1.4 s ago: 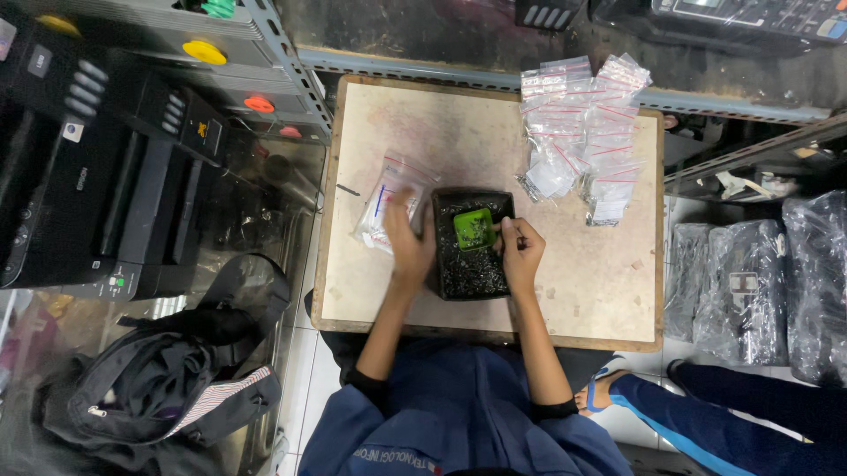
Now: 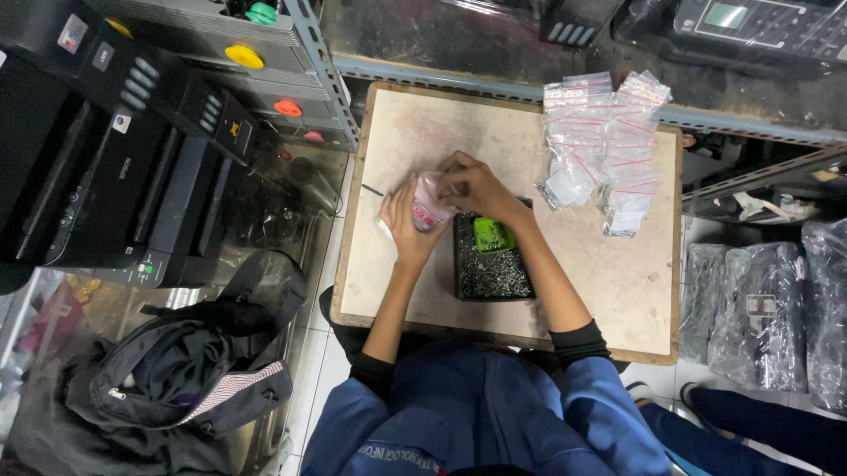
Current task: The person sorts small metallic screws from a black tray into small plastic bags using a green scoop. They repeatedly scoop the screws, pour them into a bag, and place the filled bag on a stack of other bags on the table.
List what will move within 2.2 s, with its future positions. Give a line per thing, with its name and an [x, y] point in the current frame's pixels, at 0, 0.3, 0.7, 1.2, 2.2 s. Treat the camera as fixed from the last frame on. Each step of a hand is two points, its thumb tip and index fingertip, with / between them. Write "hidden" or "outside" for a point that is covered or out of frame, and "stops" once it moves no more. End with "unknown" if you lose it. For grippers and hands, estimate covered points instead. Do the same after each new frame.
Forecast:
right hand: [442, 204]/[437, 195] [440, 209]/[444, 196] [436, 214]/[433, 201] [447, 208]/[449, 201] [520, 186]/[539, 160]

